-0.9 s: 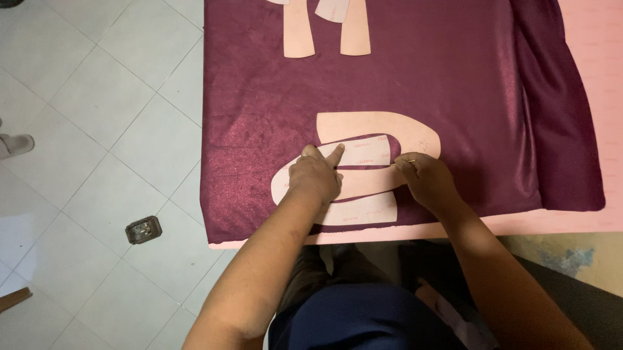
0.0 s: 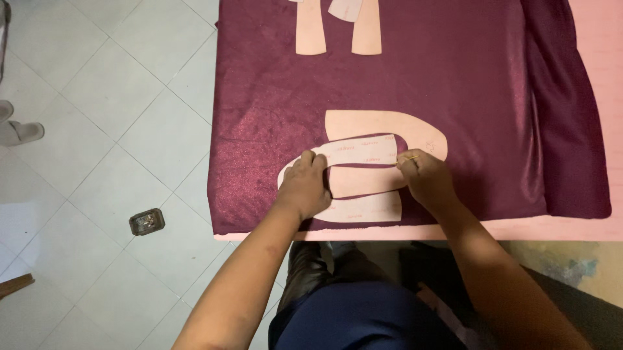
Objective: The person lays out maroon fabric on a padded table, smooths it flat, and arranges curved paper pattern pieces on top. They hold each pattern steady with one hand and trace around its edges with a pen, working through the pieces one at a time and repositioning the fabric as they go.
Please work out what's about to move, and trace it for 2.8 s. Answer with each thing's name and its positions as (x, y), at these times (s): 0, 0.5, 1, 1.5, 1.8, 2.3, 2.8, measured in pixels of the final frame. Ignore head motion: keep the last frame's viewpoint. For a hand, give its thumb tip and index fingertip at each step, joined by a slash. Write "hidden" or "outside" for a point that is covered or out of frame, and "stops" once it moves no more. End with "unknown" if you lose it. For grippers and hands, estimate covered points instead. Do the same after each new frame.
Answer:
thin yellowish pen: (408, 159) (389, 157) (374, 157) (342, 163) (387, 158) (328, 170) (335, 165)
left hand: (323, 192)/(323, 164) (308, 187)/(314, 178) (307, 193)/(312, 183) (308, 196)/(310, 184) stops
right hand: (404, 162)/(401, 164) (390, 158)/(387, 160) (370, 158)/(367, 156) (337, 167)/(335, 166) (377, 160)/(380, 158) (329, 175)/(329, 173) (333, 166)/(331, 166)

